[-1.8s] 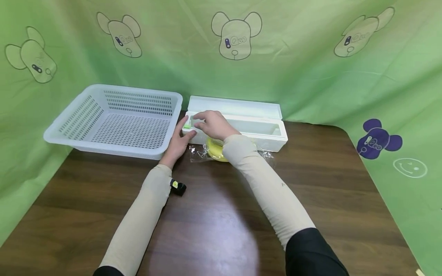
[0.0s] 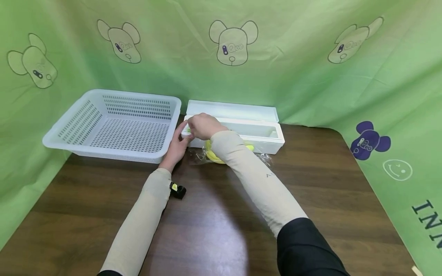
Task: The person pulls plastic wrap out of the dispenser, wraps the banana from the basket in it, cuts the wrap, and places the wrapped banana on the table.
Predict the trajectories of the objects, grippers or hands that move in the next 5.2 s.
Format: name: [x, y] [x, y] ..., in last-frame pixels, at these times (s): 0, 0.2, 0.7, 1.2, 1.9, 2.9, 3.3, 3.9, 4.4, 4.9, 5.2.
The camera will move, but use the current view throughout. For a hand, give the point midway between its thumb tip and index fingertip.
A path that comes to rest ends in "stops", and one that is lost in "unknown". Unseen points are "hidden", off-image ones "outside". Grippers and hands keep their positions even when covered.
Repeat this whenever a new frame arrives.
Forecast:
small green slide cutter: [189, 130] [189, 130] [197, 131] [204, 132] [218, 133] [232, 134] [236, 135] [247, 136] [257, 137] [260, 137] [264, 137]
right hand: [205, 130] [205, 131] [214, 132] [219, 133] [233, 135] [246, 136] [251, 136] [262, 136] [270, 138] [273, 137] [278, 138]

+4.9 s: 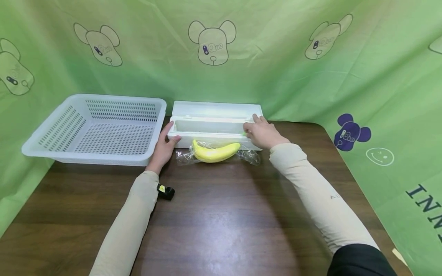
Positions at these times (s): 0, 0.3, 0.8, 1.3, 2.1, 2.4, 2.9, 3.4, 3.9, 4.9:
clear plastic wrap sheet: [216, 150] [216, 150] [216, 150] [216, 150] [216, 150] [216, 150] [218, 148] [219, 150] [222, 160] [222, 166]
small green slide cutter: [245, 134] [249, 134] [255, 134] [258, 134] [266, 134] stops
right hand: [258, 134] [262, 135] [270, 135] [273, 135] [281, 136] [278, 134] [268, 138] [270, 140] [279, 149] [268, 163]

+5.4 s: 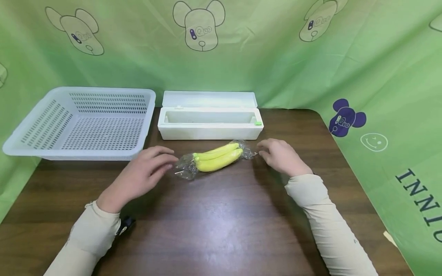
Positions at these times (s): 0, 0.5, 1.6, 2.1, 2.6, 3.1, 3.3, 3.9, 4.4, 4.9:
yellow banana bunch: [218, 158] [212, 161] [213, 150] [218, 143] [218, 133] [198, 145] [196, 146] [205, 146] stops
clear plastic wrap sheet: [216, 159] [210, 162] [208, 152] [207, 146] [204, 129] [190, 143] [191, 145] [197, 147] [198, 151] [200, 146]
left hand: [187, 164] [216, 153] [223, 139] [222, 135] [180, 105] [192, 109] [188, 108] [194, 118] [202, 123] [207, 120]
right hand: [269, 150] [230, 155] [224, 154] [222, 149] [224, 142] [208, 153] [208, 154] [211, 154] [212, 158] [215, 155]

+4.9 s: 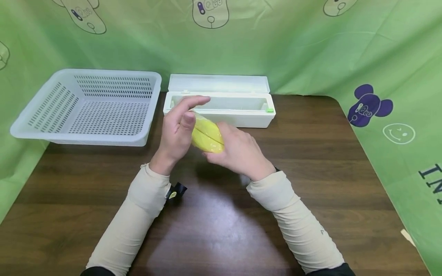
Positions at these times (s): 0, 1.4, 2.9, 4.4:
yellow banana bunch: [207, 136] [203, 131] [240, 127] [255, 139]
clear plastic wrap sheet: [207, 136] [205, 131] [240, 126] [255, 138]
left hand: [214, 107] [177, 106] [218, 109] [247, 129]
right hand: [223, 146] [226, 131] [274, 108] [285, 134]

